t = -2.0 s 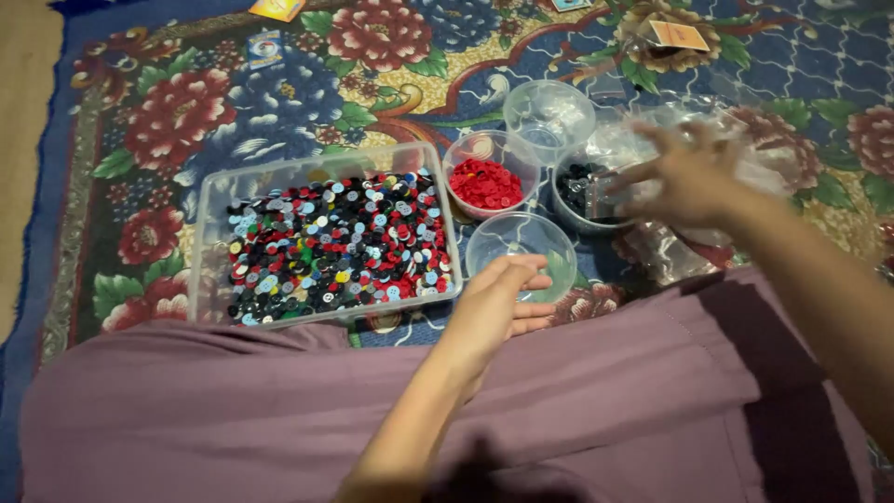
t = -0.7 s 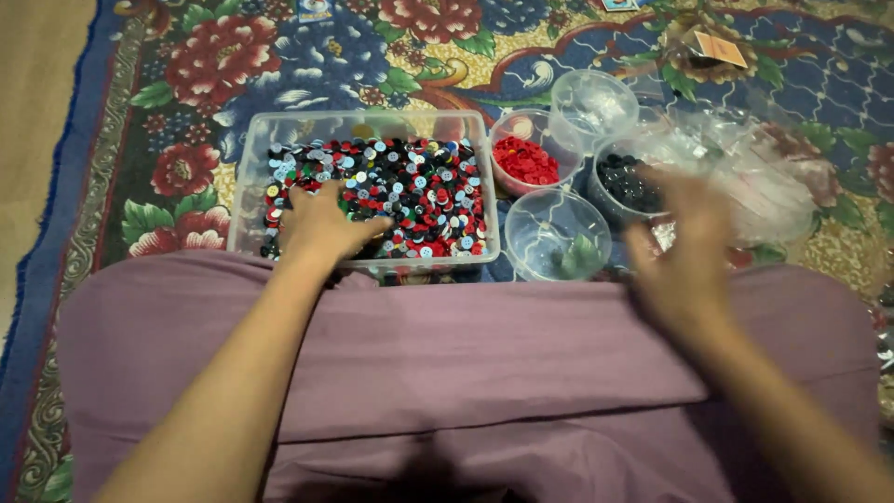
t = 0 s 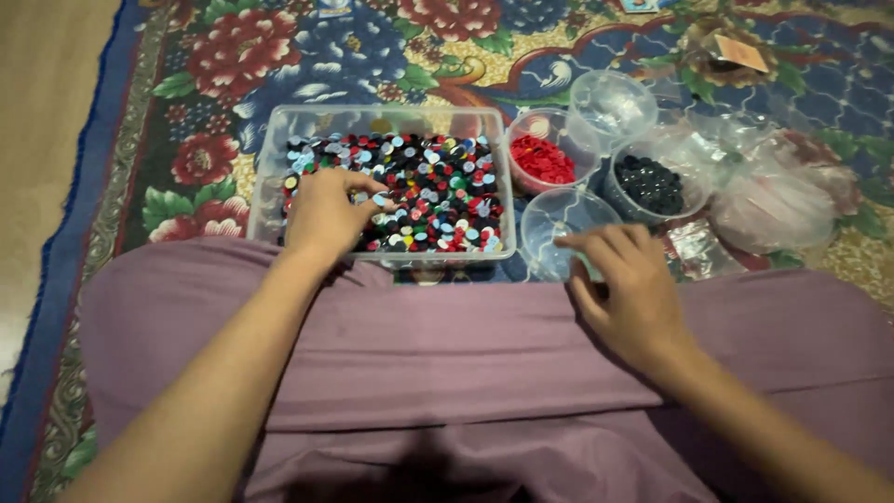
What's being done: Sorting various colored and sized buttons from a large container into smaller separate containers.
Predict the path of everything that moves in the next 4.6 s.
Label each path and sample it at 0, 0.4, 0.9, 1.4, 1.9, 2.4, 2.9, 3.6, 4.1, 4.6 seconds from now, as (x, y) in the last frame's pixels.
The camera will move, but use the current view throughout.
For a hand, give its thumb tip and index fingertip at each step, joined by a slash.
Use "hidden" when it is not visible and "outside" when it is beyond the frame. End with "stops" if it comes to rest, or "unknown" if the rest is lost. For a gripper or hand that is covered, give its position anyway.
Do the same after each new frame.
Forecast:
light blue button: hidden hidden hidden hidden (450, 208) (577, 197) hidden hidden hidden hidden
left hand: (380, 205)/(385, 196) (394, 224)/(402, 218) (401, 242)/(404, 226) (415, 245)/(416, 229) (449, 210)/(449, 199) (415, 217)/(420, 208) (438, 227)/(443, 233) (501, 208)/(509, 197) (435, 225)/(443, 222) (425, 222)/(432, 231)
right hand: (574, 263)/(557, 240) (495, 222)/(494, 206) (476, 242)/(462, 228) (535, 199)/(535, 195) (483, 213)/(481, 186) (572, 211)/(577, 199) (559, 215)/(571, 210) (515, 197)/(514, 189) (580, 219)/(580, 212) (541, 229)/(536, 220)

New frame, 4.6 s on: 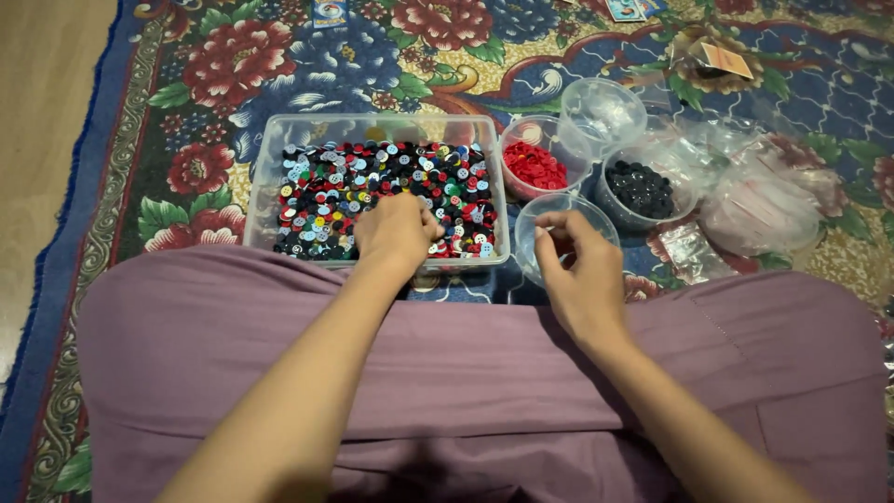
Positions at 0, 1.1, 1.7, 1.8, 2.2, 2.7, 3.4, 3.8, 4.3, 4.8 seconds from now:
light blue button: hidden hidden hidden (514, 228) (578, 212) hidden hidden hidden hidden hidden
left hand: (425, 229)/(433, 237) (485, 248)/(491, 247) (480, 222)/(481, 218) (500, 237)/(505, 229) (450, 211)/(453, 190) (314, 217)/(323, 214) (311, 227)/(319, 226) (359, 217)/(358, 214) (395, 224)/(395, 219) (327, 233)/(325, 231)
right hand: (541, 235)/(536, 226) (587, 227)/(587, 209) (529, 230)/(532, 200) (521, 235)/(525, 207) (581, 219)/(594, 229) (582, 206)/(590, 224) (586, 225)/(576, 223) (537, 213)/(532, 201) (572, 215)/(574, 206) (576, 227)/(577, 212)

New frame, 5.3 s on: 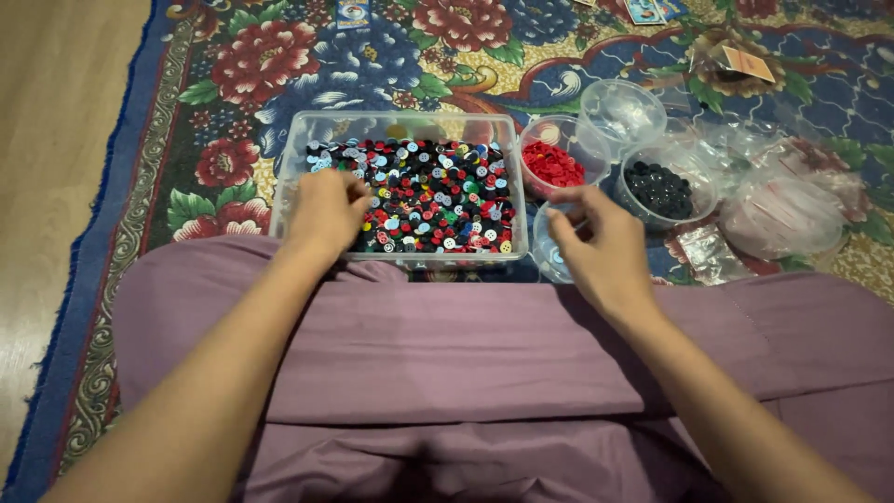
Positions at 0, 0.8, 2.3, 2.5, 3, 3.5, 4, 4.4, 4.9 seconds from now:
left hand: (362, 203)/(366, 201) (402, 214)/(407, 211) (392, 225)/(396, 218) (377, 225)/(382, 218) (557, 235)/(562, 215) (411, 221)/(413, 214) (401, 217)/(407, 219) (438, 202)/(452, 196) (401, 217)/(400, 216)
right hand: (556, 214)/(549, 198) (585, 223)/(606, 202) (594, 230)/(595, 217) (587, 229)/(586, 221) (563, 245)/(564, 225) (580, 236)/(578, 209) (580, 238)/(570, 222) (558, 234)/(558, 211) (565, 237)/(556, 213)

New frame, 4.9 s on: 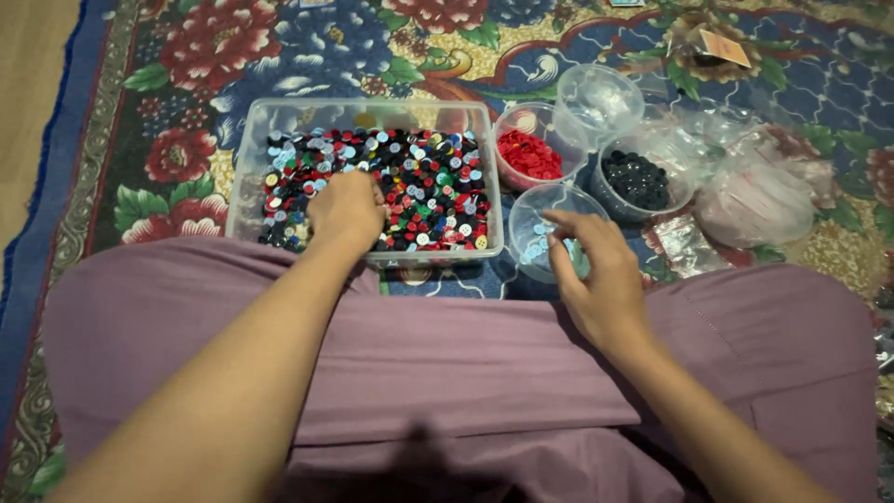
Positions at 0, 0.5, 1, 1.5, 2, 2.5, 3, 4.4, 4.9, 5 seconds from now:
left hand: (379, 211)/(378, 210) (545, 227)/(553, 225) (416, 195)/(406, 195) (456, 196)/(458, 197) (435, 193)/(445, 188) (411, 192)/(408, 191) (413, 179)/(413, 186) (509, 207)/(524, 199) (441, 191)/(448, 176) (445, 184)/(447, 173)
right hand: (552, 239)/(543, 213) (551, 234)/(551, 223) (557, 235)/(559, 220) (554, 231)/(559, 208) (561, 238)/(582, 220) (590, 235)/(588, 212) (559, 254)/(560, 240) (533, 212)/(540, 200) (550, 223)/(541, 213) (555, 223)/(544, 213)

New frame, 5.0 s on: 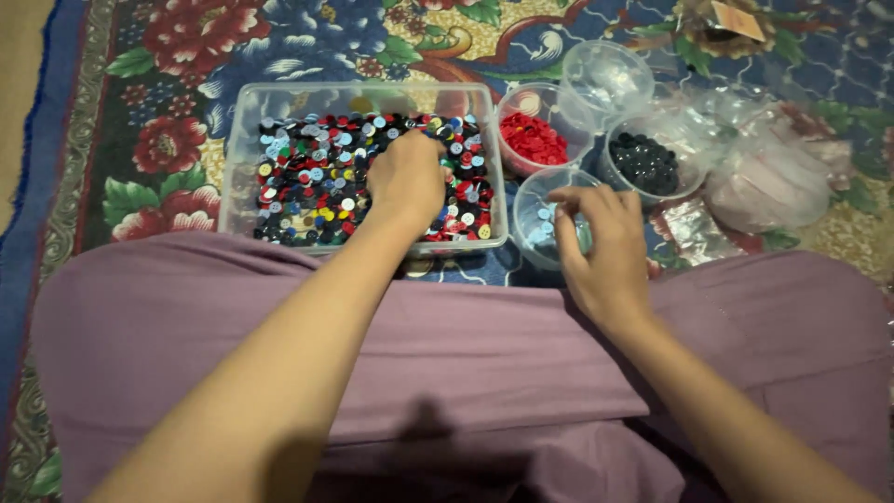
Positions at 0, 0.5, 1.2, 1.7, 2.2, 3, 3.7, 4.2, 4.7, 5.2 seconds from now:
left hand: (440, 172)/(442, 159) (445, 175)/(445, 179) (428, 191)/(436, 184) (435, 180)/(438, 171) (539, 214)/(566, 205) (464, 148)/(469, 146) (533, 200)/(520, 209) (470, 147)/(475, 140) (490, 195)/(490, 198) (478, 198)/(476, 190)
right hand: (558, 214)/(547, 204) (558, 209)/(551, 196) (574, 200)/(576, 226) (582, 203)/(570, 212) (560, 215)/(568, 208) (566, 198)/(568, 198) (544, 215)/(547, 217) (575, 204)/(577, 206) (543, 219)/(553, 188) (553, 220)/(563, 191)

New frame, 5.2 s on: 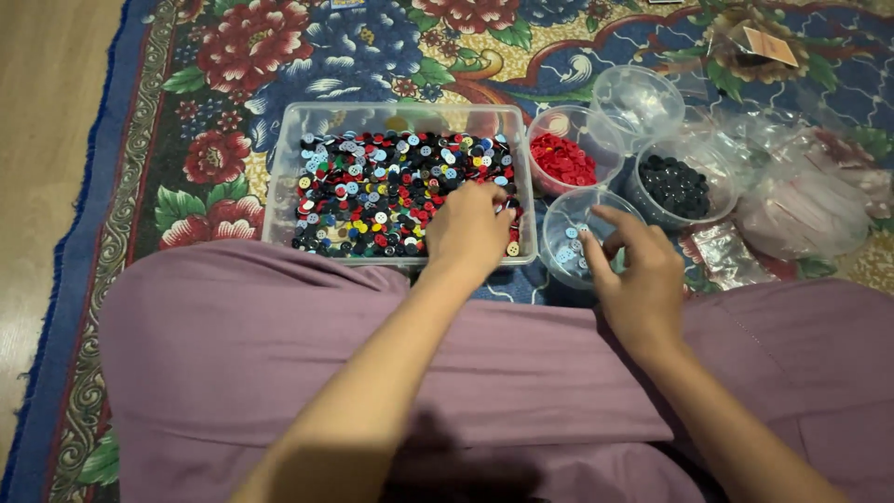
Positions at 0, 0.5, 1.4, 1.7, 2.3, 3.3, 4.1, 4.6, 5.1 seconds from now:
left hand: (507, 214)/(505, 206) (558, 246)/(560, 244) (454, 213)/(452, 183) (426, 210)/(443, 192) (456, 223)/(461, 214) (464, 227)/(460, 224) (440, 199)/(443, 195) (467, 206)/(461, 204) (463, 207)/(476, 205)
right hand: (582, 238)/(593, 209) (560, 255)/(562, 229) (579, 258)/(568, 234) (550, 237)/(541, 222) (516, 250)/(521, 241) (528, 193)/(542, 211) (556, 228)/(550, 210) (565, 232)/(558, 210) (518, 225)/(513, 216)

